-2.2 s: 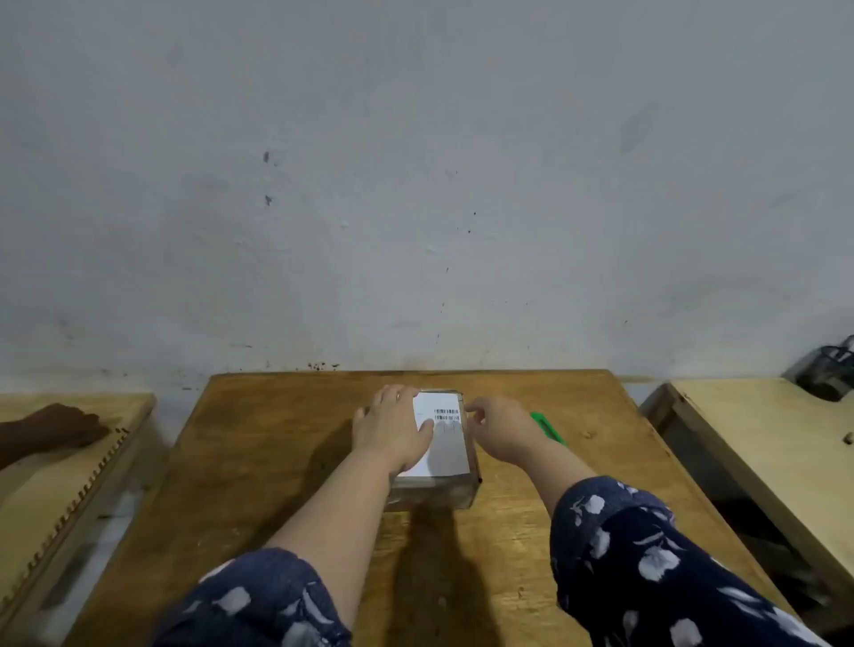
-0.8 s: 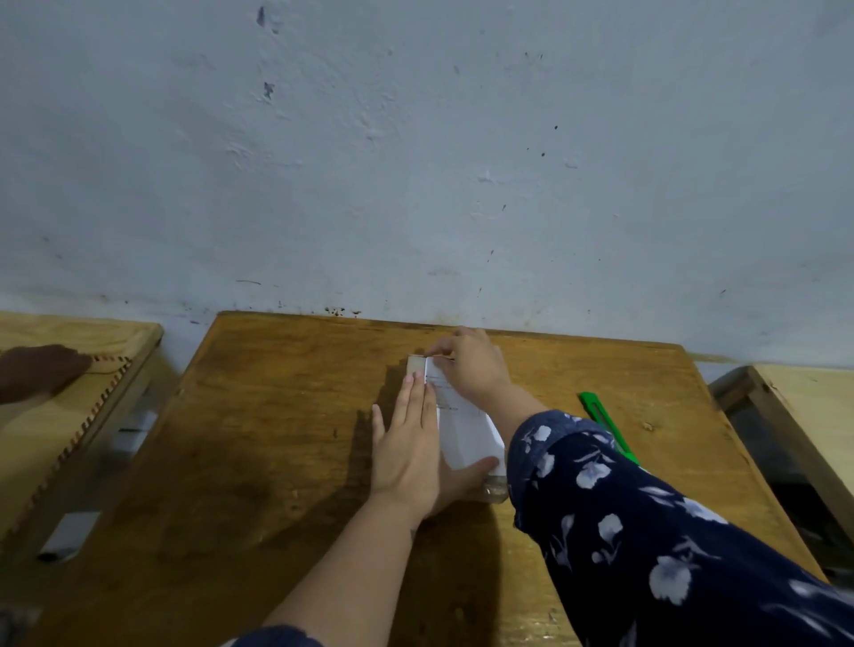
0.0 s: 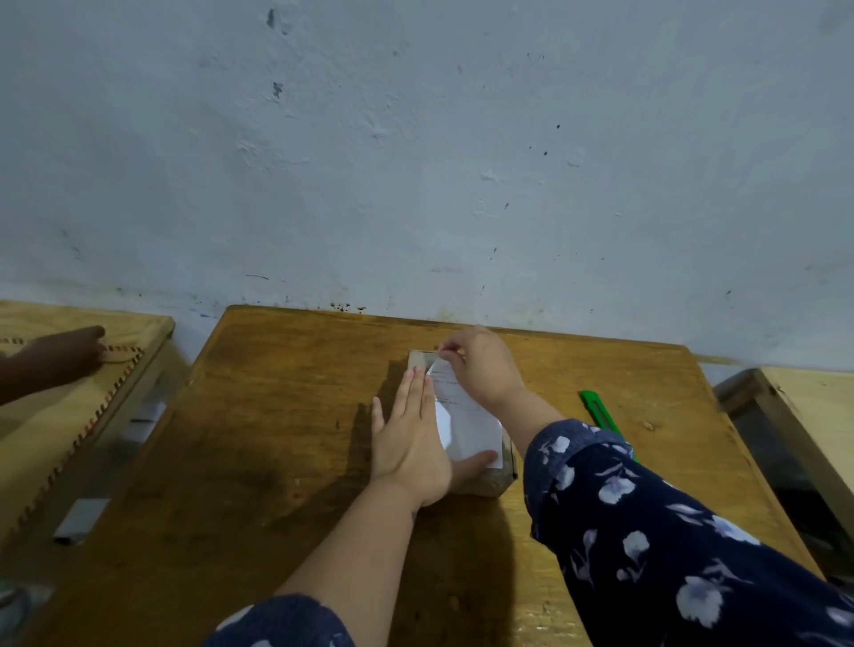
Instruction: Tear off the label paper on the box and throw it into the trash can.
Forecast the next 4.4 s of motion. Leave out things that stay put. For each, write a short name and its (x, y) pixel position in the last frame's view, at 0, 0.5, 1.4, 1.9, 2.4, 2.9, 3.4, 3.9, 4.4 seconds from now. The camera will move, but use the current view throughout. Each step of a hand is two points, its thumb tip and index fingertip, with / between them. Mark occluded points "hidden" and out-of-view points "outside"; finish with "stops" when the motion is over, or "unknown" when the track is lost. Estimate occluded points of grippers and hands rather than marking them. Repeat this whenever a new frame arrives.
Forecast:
white paper label: (466, 419) (469, 414) (473, 421) (478, 419) (476, 414) (481, 412) (476, 430) (455, 444) (473, 448)
left hand: (504, 453)/(425, 367) (501, 448)/(438, 361) (502, 452)/(432, 367) (506, 457)/(435, 368) (500, 452)/(438, 368) (501, 454)/(439, 368) (495, 448)/(439, 368) (411, 447)/(411, 400) (412, 446)/(409, 402)
right hand: (444, 349)/(439, 355) (466, 344)/(459, 345) (468, 369)/(470, 370) (473, 336)/(466, 324) (515, 364)/(512, 363) (523, 358)/(496, 360) (493, 387)/(491, 388) (445, 414)/(442, 414) (475, 403)/(466, 413)

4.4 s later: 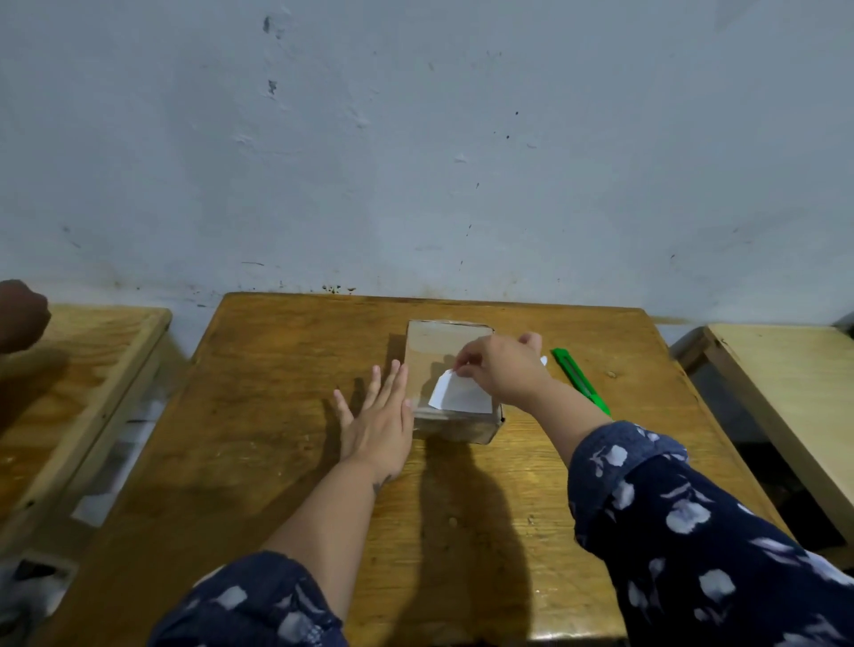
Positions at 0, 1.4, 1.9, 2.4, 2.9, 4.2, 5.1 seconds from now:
white paper label: (462, 392) (677, 525) outside outside outside outside outside
left hand: (409, 394)/(403, 359) (663, 495)/(653, 495) outside outside outside outside outside
right hand: (461, 353)/(453, 363) (676, 480)/(658, 460) outside outside outside outside outside

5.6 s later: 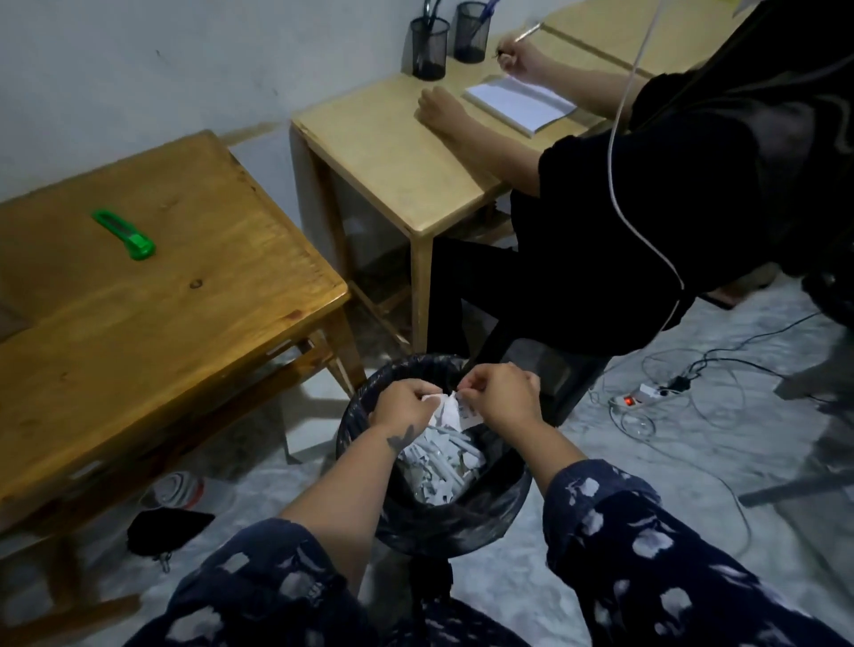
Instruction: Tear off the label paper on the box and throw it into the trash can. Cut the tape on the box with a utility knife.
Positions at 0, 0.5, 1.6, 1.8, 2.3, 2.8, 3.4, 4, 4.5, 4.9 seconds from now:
green utility knife: (124, 233) (124, 233) (124, 233) (124, 233) (110, 235) outside outside outside outside outside
left hand: (439, 395)/(446, 393) (417, 394)/(415, 382) outside outside outside outside outside outside outside outside
right hand: (460, 384)/(459, 389) (444, 386)/(438, 387) (27, 258)/(35, 263) (70, 251)/(88, 229) (100, 248)/(113, 228) outside outside outside outside outside

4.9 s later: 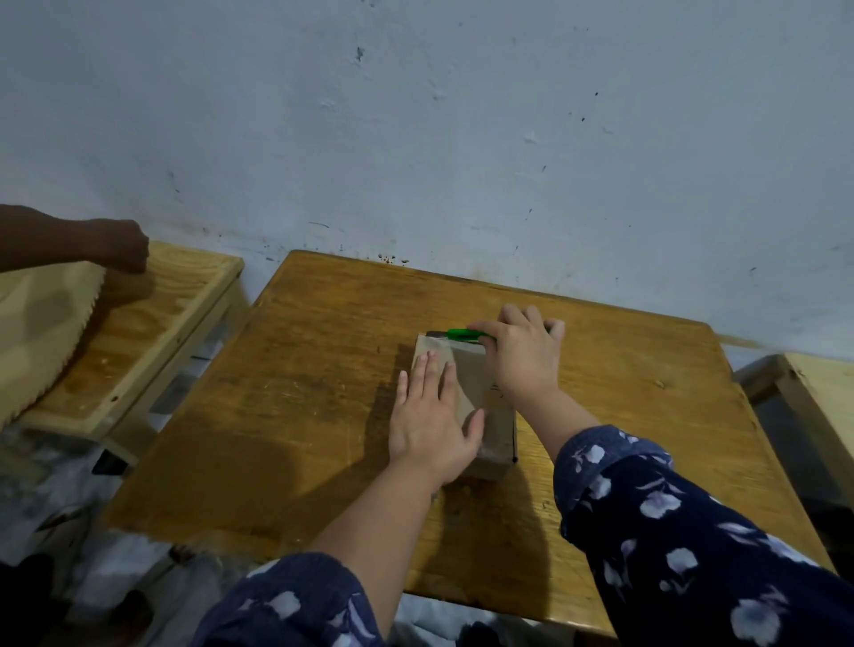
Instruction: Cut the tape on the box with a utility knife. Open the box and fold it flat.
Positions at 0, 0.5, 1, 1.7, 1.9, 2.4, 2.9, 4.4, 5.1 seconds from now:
green utility knife: (470, 335) (508, 343) (520, 342) (558, 353) (551, 360) (519, 404) (475, 412) (635, 408) (612, 361)
left hand: (480, 403)/(449, 353) (481, 402)/(450, 354) (479, 402)/(450, 354) (485, 395)/(454, 349) (488, 379)/(458, 336) (449, 432)/(441, 359) (438, 429)/(437, 360) (467, 411)/(446, 351) (506, 378)/(485, 333)
right hand: (487, 330)/(473, 319) (528, 343)/(509, 327) (540, 340)/(520, 326) (567, 353)/(558, 337) (562, 363)/(553, 347) (524, 401)/(514, 381) (493, 413)/(479, 395) (639, 410)/(625, 388) (600, 372)/(615, 371)

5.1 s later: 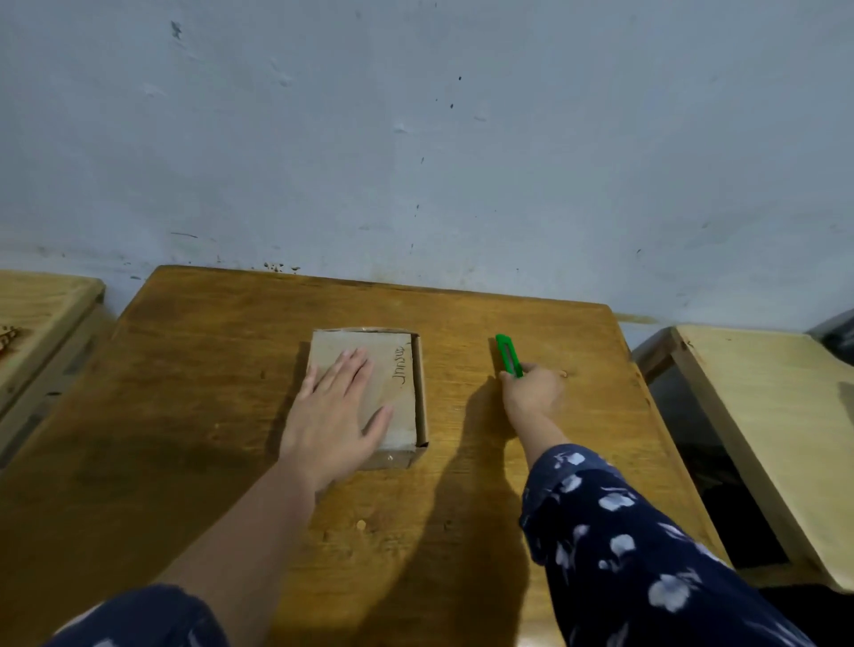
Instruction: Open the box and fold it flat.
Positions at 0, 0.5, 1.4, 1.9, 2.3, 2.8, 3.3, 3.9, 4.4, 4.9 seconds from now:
brown cardboard box: (367, 395) (367, 395) (387, 402) (386, 401) (387, 390) (377, 429) (376, 440) (382, 402) (387, 405) (396, 413)
green utility knife: (510, 360) (498, 373) stops
left hand: (390, 399)/(371, 348) (389, 399)/(370, 350) (386, 403)/(368, 351) (386, 405)/(369, 352) (374, 372)/(377, 338) (347, 431)/(304, 372) (307, 440)/(308, 384) (311, 438)/(304, 379) (313, 429)/(296, 375) (321, 444)/(272, 401)
right hand: (502, 371)/(518, 366) (413, 361)/(416, 342) (484, 397)/(489, 365) (431, 341)/(418, 320) (476, 359)/(462, 348) (466, 461)/(476, 446) (453, 403)/(446, 383) (444, 326)/(447, 283) (456, 333)/(460, 289) (346, 479)/(378, 423)

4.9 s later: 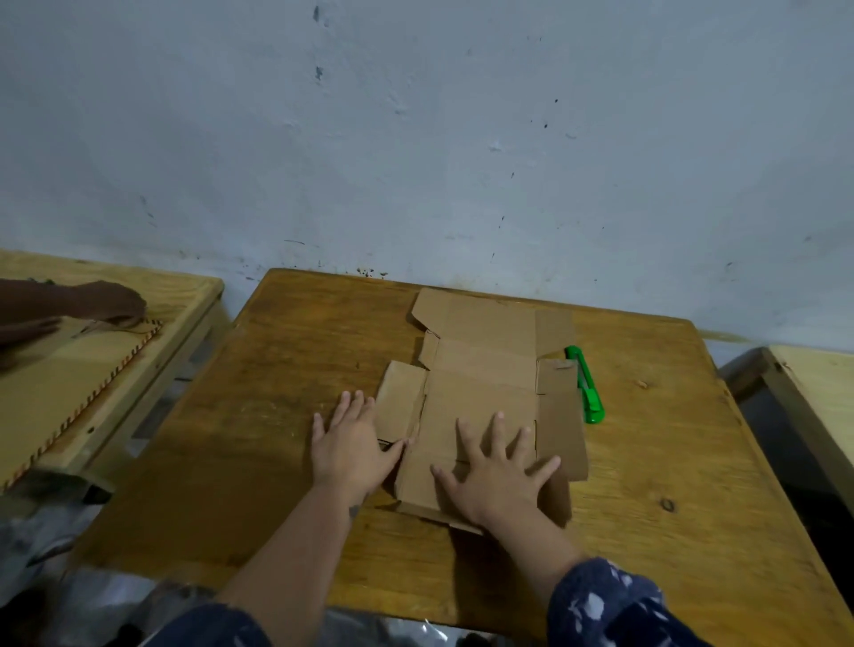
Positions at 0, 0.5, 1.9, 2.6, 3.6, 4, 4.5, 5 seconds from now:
brown cardboard box: (480, 407) (454, 419) (446, 407) (444, 402) (457, 363) (456, 367) (448, 384) (446, 393)
left hand: (412, 428)/(368, 387) (321, 423)/(331, 388) (405, 427)/(376, 381) (408, 426)/(355, 373) (426, 259)/(416, 233) (430, 285)/(434, 285) (427, 344)/(427, 346) (414, 389)/(415, 378)
right hand: (434, 462)/(461, 415) (421, 469)/(442, 419) (534, 325)/(541, 305) (543, 366)/(553, 345) (547, 344)/(558, 335) (538, 302)/(538, 292) (532, 379)/(524, 369) (530, 440)/(515, 420)

